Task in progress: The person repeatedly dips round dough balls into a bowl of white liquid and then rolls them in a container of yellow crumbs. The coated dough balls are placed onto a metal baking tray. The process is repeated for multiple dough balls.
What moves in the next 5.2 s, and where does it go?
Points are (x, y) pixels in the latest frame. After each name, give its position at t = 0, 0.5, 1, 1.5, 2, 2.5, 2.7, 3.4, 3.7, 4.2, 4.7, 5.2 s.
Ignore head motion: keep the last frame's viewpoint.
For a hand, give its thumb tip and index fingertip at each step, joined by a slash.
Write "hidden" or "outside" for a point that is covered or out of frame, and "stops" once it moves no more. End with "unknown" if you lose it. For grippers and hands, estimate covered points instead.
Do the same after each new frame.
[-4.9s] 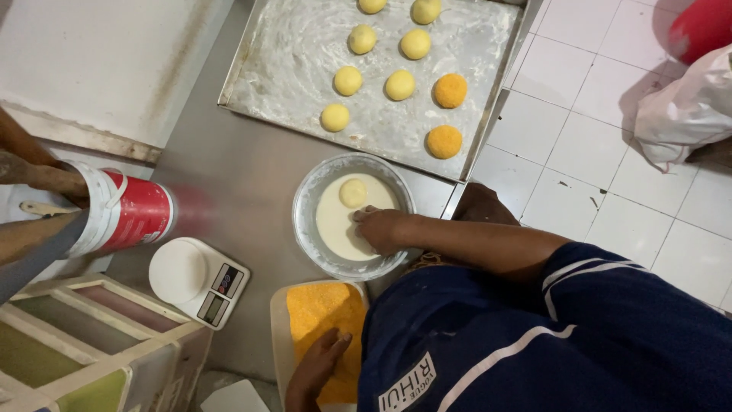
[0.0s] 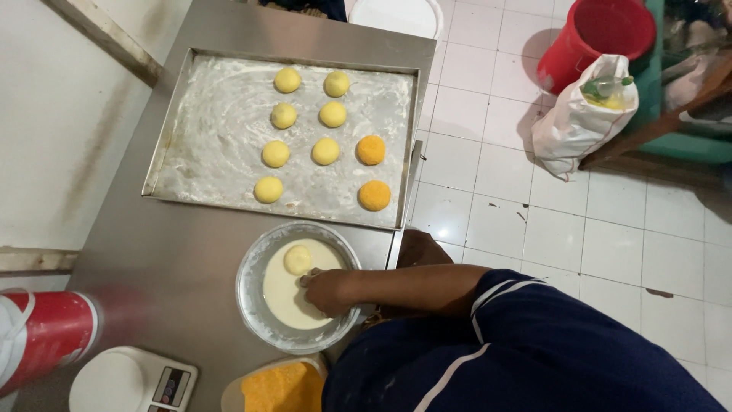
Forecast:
crumb-coated dough ball: hidden hidden hidden outside outside outside (299, 409) outside outside outside outside outside
right hand: (326, 314)/(318, 302) (326, 309)/(317, 297) (327, 308)/(319, 298) (349, 295)/(336, 291) (326, 307)/(316, 289) (323, 309)/(313, 291) (325, 309)/(312, 291) (323, 309)/(313, 292) (321, 310)/(311, 292) (324, 307)/(314, 288) (318, 311)/(307, 293) (324, 303)/(314, 293)

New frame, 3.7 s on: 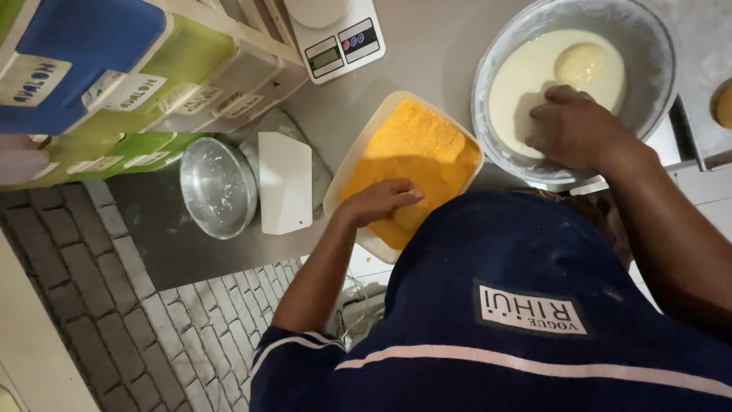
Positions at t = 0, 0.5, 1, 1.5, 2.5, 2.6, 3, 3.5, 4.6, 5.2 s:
crumb-coated dough ball: (406, 207) (395, 181) (404, 180) (391, 157) outside outside outside outside stops
left hand: (423, 188)/(419, 199) (406, 188)/(402, 167) (416, 182)/(414, 167) (380, 143)/(390, 136) outside outside outside outside (300, 232)/(299, 219) (570, 108)/(585, 69)
right hand: (529, 142)/(534, 114) (529, 142)/(536, 115) (531, 140)/(534, 112) (528, 138)/(527, 118) (499, 105)/(519, 103) (514, 101)/(531, 102) (542, 107)/(546, 112) (533, 96)/(526, 100) (690, 31)/(718, 31) (663, 87)/(668, 70)

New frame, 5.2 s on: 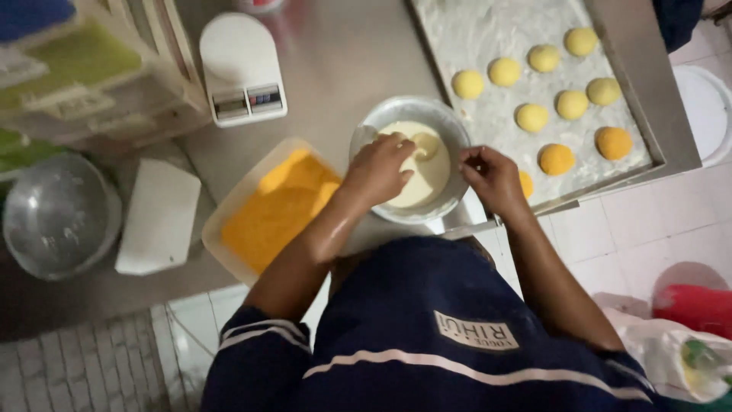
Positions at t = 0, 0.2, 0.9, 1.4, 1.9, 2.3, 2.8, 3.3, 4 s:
pale round dough ball: (424, 145) (424, 145) (417, 149) (403, 162) (407, 156) (385, 185) (382, 184) (409, 136) (421, 169)
plastic container of yellow crumbs: (280, 214) (280, 214) (288, 218) (282, 205) (290, 177) (295, 177) stops
left hand: (411, 173)/(418, 147) (409, 150)/(406, 119) (238, 185)/(219, 174) (230, 183)/(234, 188) (244, 189)/(242, 183) (270, 188)/(243, 180) (273, 187)/(243, 180) (255, 178)/(237, 175) (240, 190)/(225, 181)
right hand: (462, 167)/(463, 157) (443, 173)/(449, 157) (412, 164)/(406, 148) (412, 173)/(402, 150) (408, 180)/(392, 153) (388, 201)/(380, 176) (371, 180)/(365, 175) (432, 103)/(383, 111) (415, 184)/(403, 171)

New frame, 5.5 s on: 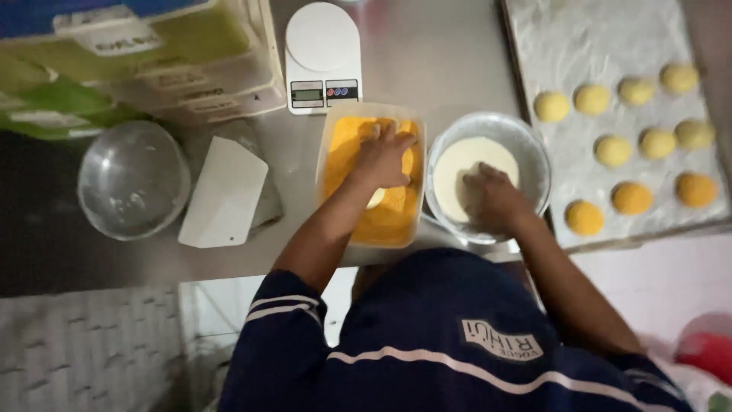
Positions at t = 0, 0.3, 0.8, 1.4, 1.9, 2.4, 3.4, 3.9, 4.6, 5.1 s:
left hand: (409, 181)/(413, 138) (387, 178)/(392, 158) (406, 212)/(414, 145) (389, 180)/(394, 163) (398, 162)/(365, 123) (397, 163)/(390, 163) (376, 195)/(367, 181) (369, 222)/(340, 159) (406, 149)/(378, 156) (427, 163)/(392, 184)

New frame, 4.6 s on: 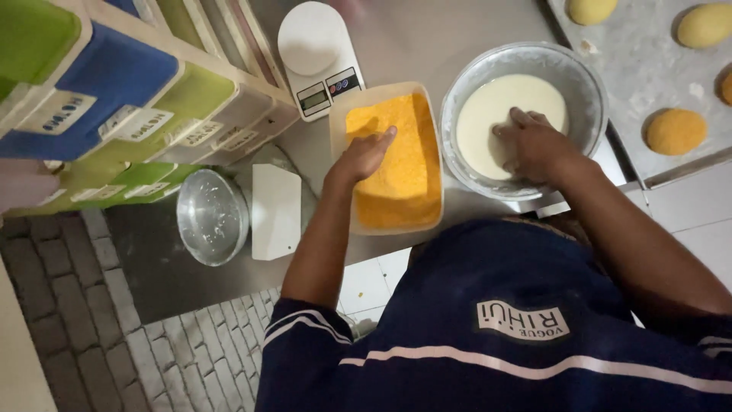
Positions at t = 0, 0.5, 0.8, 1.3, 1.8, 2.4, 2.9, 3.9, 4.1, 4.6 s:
pale round dough ball: hidden hidden hidden (397, 199) (397, 199) (386, 187) (379, 179) (377, 155) (377, 159) (373, 177)
left hand: (406, 129)/(391, 139) (427, 140)/(410, 164) (428, 158)/(424, 171) (398, 122)/(384, 117) (428, 168)/(425, 165) (394, 193)/(401, 184) (408, 156)/(403, 168) (385, 132)/(367, 125) (386, 126)/(382, 128) (399, 158)/(383, 174)

